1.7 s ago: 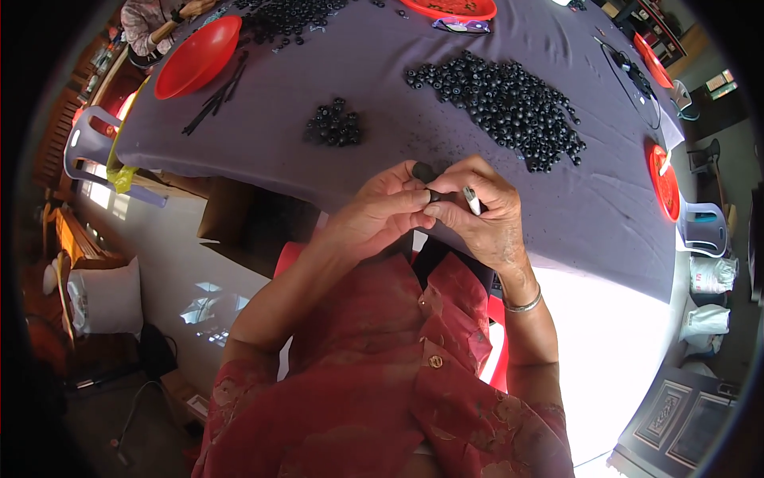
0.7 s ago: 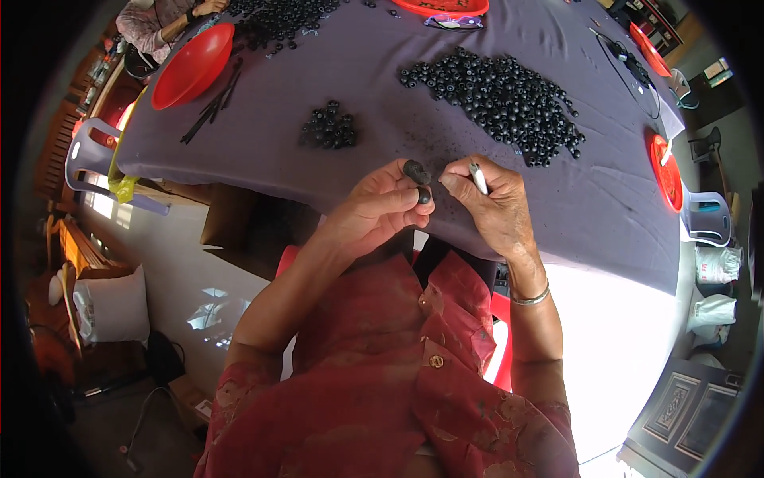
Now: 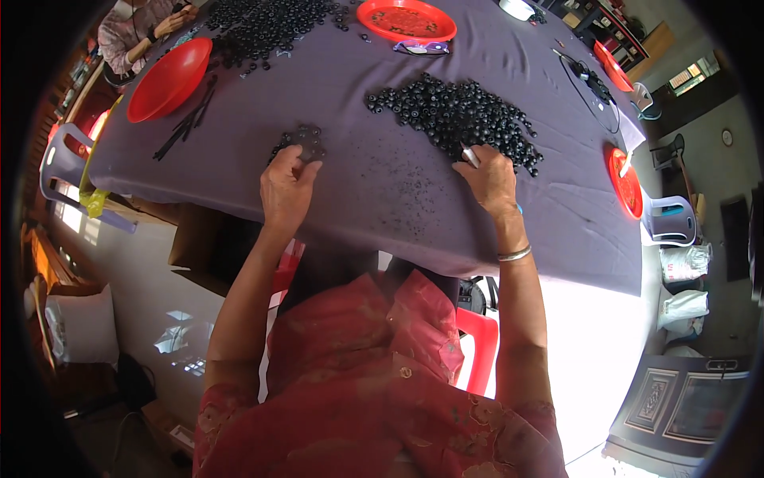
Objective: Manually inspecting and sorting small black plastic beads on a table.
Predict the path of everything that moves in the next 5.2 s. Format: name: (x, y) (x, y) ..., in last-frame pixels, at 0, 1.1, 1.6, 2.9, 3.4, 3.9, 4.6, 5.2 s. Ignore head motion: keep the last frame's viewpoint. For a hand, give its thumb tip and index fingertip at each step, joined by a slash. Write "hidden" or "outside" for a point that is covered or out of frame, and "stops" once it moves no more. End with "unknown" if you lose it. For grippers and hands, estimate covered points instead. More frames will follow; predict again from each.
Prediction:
craft knife with silver tip and blue handle: (476, 163) (439, 230) (439, 233) (435, 220) (433, 229) (435, 229) (437, 232) (422, 237)
small black bead: hidden (401, 222) (402, 224) (391, 214) (388, 211) (389, 209) (390, 213) hidden
left hand: (316, 166)/(303, 153) (391, 210)/(399, 206) (391, 218)/(397, 206) (382, 212)/(383, 199) (379, 210)/(379, 191) (378, 207)/(379, 192) (380, 210)/(380, 193) (389, 220)/(391, 202)
right hand: (459, 163)/(470, 159) (401, 229)/(404, 210) (398, 234)/(407, 215) (412, 220)/(415, 205) (392, 234)/(401, 212) (394, 233)/(404, 211) (390, 238)/(403, 214) (399, 230)/(400, 217)

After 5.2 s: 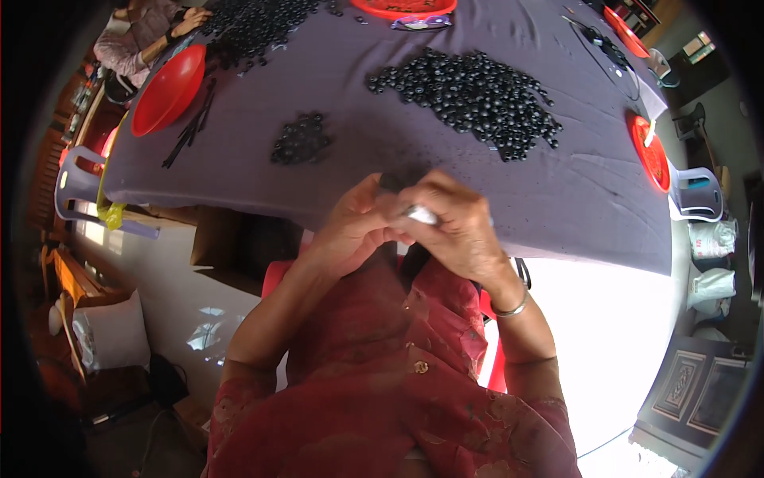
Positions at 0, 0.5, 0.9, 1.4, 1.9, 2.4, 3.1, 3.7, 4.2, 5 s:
craft knife with silver tip and blue handle: (432, 219) (496, 151) (486, 136) (431, 199) (440, 197) (431, 188) (436, 201) (435, 198) (522, 178) (464, 192)
small black bead: hidden hidden hidden hidden (400, 200) (385, 189) (382, 189) (401, 198) hidden hidden
left hand: (396, 204)/(398, 184) (334, 158)/(326, 151) (332, 149)/(322, 143) (386, 188)/(395, 185) (388, 195)/(391, 182) (374, 187)/(375, 180) (370, 186)/(372, 181) (393, 193)/(391, 189) (357, 172)/(350, 164) (395, 190)/(400, 176)
right hand: (406, 213)/(407, 199) (468, 139)/(477, 135) (456, 131)/(463, 125) (395, 201)/(396, 184) (396, 214)/(398, 197) (412, 195)/(413, 175) (393, 210)/(397, 190) (405, 206)/(408, 189) (493, 160)/(502, 158) (431, 196)/(426, 181)

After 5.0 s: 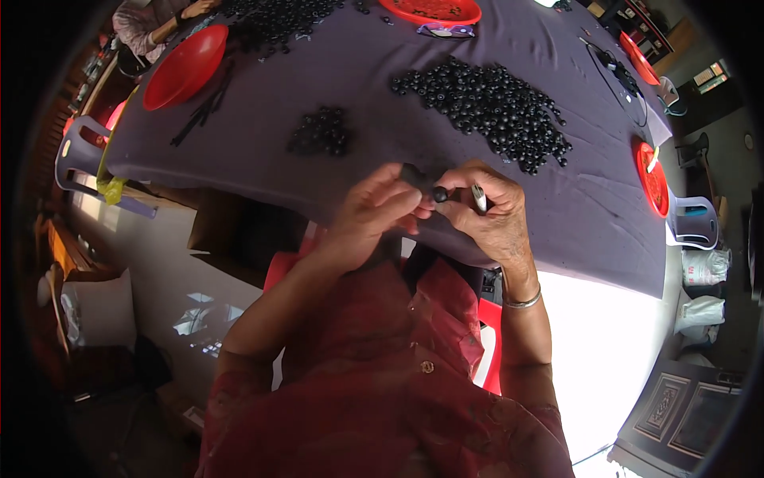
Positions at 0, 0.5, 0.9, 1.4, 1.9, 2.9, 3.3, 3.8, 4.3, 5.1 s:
craft knife with silver tip and blue handle: (480, 201) (465, 214) (459, 210) (459, 198) (456, 196) (493, 136) (404, 20) (448, 94) (459, 98) (432, 93)
small black bead: (439, 194) (423, 211) (421, 204) (416, 199) hidden hidden hidden hidden hidden hidden
left hand: (413, 192)/(418, 179) (411, 201)/(416, 179) (410, 196)/(414, 178) (411, 197)/(411, 182) (406, 203)/(406, 183) (338, 144)/(323, 134) (340, 150)/(326, 142) (342, 153)/(329, 145) stops
right hand: (446, 201)/(444, 187) (421, 223)/(423, 199) (408, 222)/(419, 199) (418, 205)/(418, 201) (449, 190)/(452, 190) (492, 139)/(494, 134) (385, 25)/(399, 14) (413, 86)/(421, 83) (437, 103)/(442, 95) (417, 112)/(425, 101)

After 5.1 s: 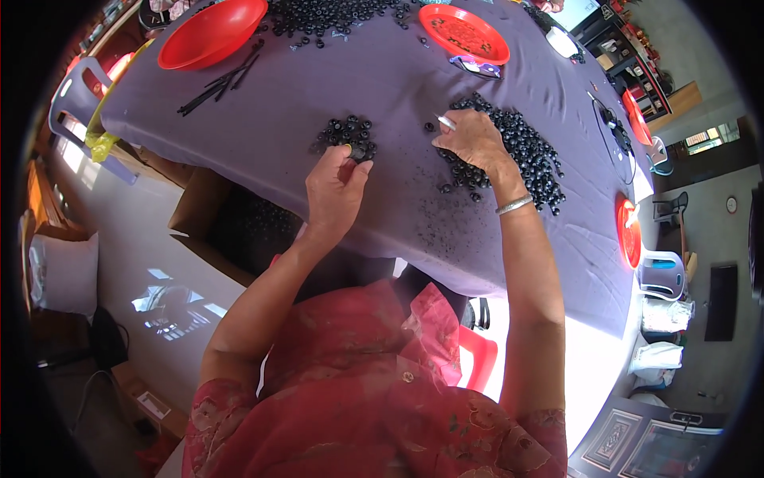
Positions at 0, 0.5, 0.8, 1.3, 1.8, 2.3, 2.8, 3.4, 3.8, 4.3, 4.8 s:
craft knife with silver tip and blue handle: (455, 127) (423, 80) (448, 93) (454, 151) (465, 231) (461, 244) (470, 237) (465, 245) (464, 244) (488, 216) (461, 232)
small black bead: hidden hidden hidden (435, 152) (436, 223) (434, 236) (432, 236) (422, 216) (424, 217) (426, 224) (426, 235)
left hand: (367, 164)/(355, 153) (364, 167)/(354, 158) (366, 167)/(354, 159) (387, 172)/(382, 165) (427, 215)/(433, 206) (426, 230)/(434, 217) (424, 230)/(429, 224) (415, 208)/(417, 200) (416, 212)/(420, 207) (420, 220)/(421, 216) (423, 231)/(424, 221)
right hand: (437, 141)/(446, 132) (417, 101)/(429, 96) (431, 106)/(450, 102) (442, 165)/(447, 152) (432, 230)/(441, 215) (426, 246)/(437, 228) (432, 246)/(436, 238) (430, 240)/(438, 220) (425, 241)/(435, 221) (481, 210)/(474, 202) (445, 227)/(449, 224)

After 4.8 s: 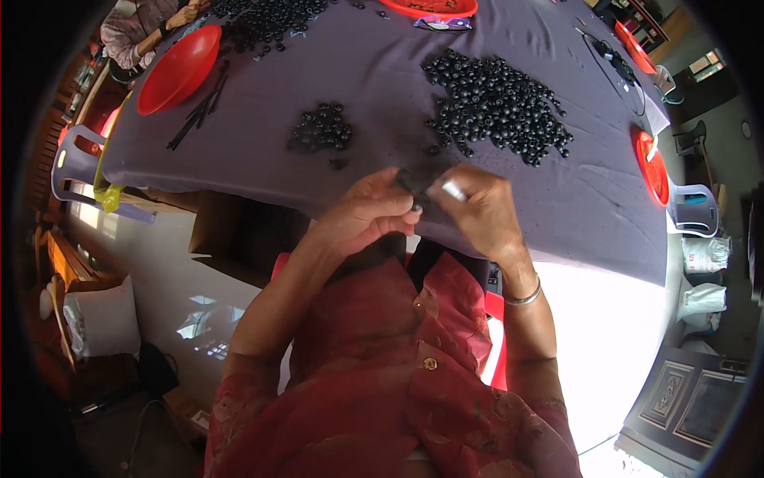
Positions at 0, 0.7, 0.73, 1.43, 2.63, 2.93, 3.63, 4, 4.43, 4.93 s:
craft knife with silver tip and blue handle: (456, 191) (465, 161) (463, 161) (459, 208) (458, 207) (458, 209) (452, 209) (469, 180) (478, 152) (472, 205)
small black bead: hidden hidden hidden (426, 206) (409, 186) (409, 189) (425, 203) hidden hidden hidden
left hand: (412, 198)/(413, 188) (343, 142)/(334, 135) (357, 149)/(349, 142) (417, 204)/(419, 190) (397, 181)/(402, 167) (399, 184)/(405, 172) (414, 198)/(422, 179) (398, 187)/(405, 171) (352, 147)/(338, 139) (426, 191)/(430, 190)
right hand: (438, 189)/(442, 186) (433, 156)/(439, 144) (431, 159)/(437, 146) (418, 217)/(427, 198) (418, 212)/(424, 189) (418, 208)/(423, 191) (423, 214)/(427, 194) (452, 181)/(461, 180) (443, 143)/(457, 140) (434, 205)/(437, 189)

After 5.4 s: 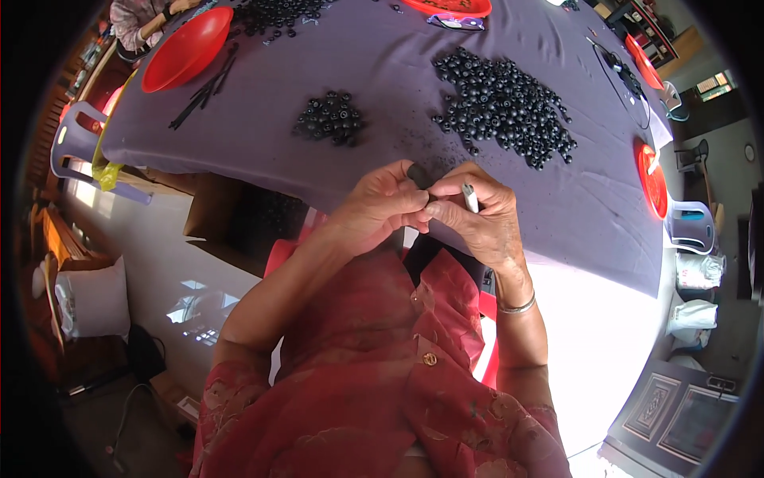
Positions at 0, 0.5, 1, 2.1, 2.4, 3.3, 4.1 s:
craft knife with silver tip and blue handle: (472, 200) (476, 208) (480, 187) (470, 213) (475, 213) stops
right hand: (428, 210)/(435, 194) (431, 210)/(439, 195) (446, 191)/(441, 192) (428, 211)/(436, 191) (432, 213)/(441, 189) (441, 214)/(445, 194) (438, 221)/(444, 201)

